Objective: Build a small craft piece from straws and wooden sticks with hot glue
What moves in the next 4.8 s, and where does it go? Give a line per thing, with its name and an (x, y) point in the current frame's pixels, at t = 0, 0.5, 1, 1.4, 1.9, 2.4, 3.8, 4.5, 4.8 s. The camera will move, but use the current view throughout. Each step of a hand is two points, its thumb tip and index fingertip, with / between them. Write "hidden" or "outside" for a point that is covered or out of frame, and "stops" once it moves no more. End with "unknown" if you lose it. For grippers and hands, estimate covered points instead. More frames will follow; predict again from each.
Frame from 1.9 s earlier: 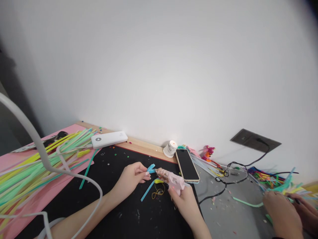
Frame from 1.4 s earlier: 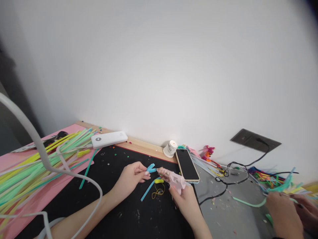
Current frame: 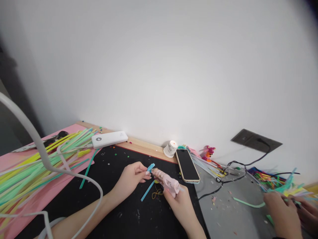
pink hot glue gun: (167, 181) (169, 181) (170, 180) (170, 180) (175, 178) (210, 188) (217, 206) stops
small folded blue pipe-cleaner piece: (151, 169) (150, 168) (150, 167) (149, 166) (149, 166) (150, 167) (157, 188) (158, 185) (159, 184)
left hand: (150, 172)/(146, 173) (149, 172)/(145, 172) (150, 170)/(145, 171) (150, 169)/(145, 170) (150, 169)/(145, 170) (150, 169)/(146, 171) (153, 191)/(151, 191) stops
right hand: (166, 188)/(160, 176) (168, 187)/(166, 187) (169, 185)/(167, 187) (169, 185)/(167, 186) (173, 183)/(170, 182) (208, 194)/(208, 189) (153, 202)/(154, 187) (153, 192)/(155, 188) (154, 189)/(155, 188)

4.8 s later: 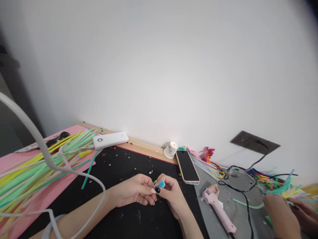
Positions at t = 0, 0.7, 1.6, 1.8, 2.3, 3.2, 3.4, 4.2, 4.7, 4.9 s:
small folded blue pipe-cleaner piece: (161, 185) (168, 179) (167, 180) (167, 180) (167, 180) (164, 181) (162, 182) (160, 181) stops
left hand: (156, 191)/(153, 191) (149, 174)/(148, 171) (151, 172)/(149, 165) (148, 167)/(149, 163) (148, 165)/(150, 165) (156, 189)/(156, 187) (156, 188)/(158, 189) (156, 184)/(156, 189) stops
right hand: (156, 190)/(157, 189) (165, 181)/(165, 182) (163, 181)/(164, 183) (163, 182)/(163, 183) (163, 182)/(164, 184) (161, 182)/(161, 184) (158, 184)/(158, 184) (155, 184)/(158, 185) (159, 183)/(159, 180) (160, 183)/(160, 181)

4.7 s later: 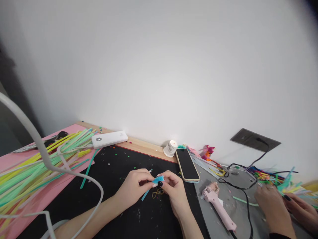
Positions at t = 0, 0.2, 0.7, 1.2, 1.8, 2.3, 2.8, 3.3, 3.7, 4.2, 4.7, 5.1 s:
left hand: (155, 183)/(157, 186) (155, 183)/(157, 187) (154, 183)/(156, 187) (155, 182)/(157, 185) (152, 180)/(156, 184) stops

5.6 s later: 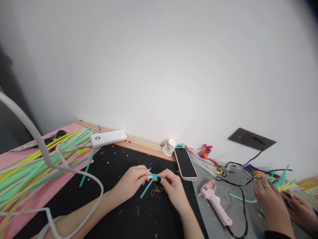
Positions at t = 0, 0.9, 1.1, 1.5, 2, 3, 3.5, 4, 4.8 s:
left hand: (149, 174)/(153, 181) (152, 178)/(154, 180) (151, 177)/(153, 180) (151, 178)/(152, 182) (151, 178)/(153, 179) (150, 179)/(151, 185) stops

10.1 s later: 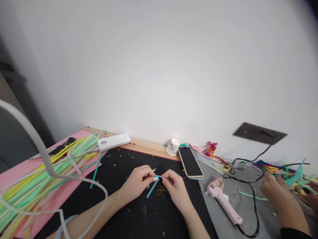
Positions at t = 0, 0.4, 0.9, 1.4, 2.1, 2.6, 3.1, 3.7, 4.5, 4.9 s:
left hand: (157, 177)/(155, 183) (156, 177)/(155, 183) (156, 177)/(154, 182) (157, 176)/(155, 181) (156, 176)/(155, 183) (157, 178)/(156, 182) (156, 178)/(154, 184) (156, 174)/(149, 183) (109, 142)/(108, 139) (93, 148)/(90, 152)
right hand: (162, 177)/(162, 183) (162, 177)/(162, 183) (162, 177)/(162, 182) (163, 177)/(162, 181) (163, 177)/(164, 183) (162, 177)/(163, 182) (162, 178)/(162, 184) (165, 175)/(163, 177) (168, 172)/(168, 179) (170, 171)/(168, 180)

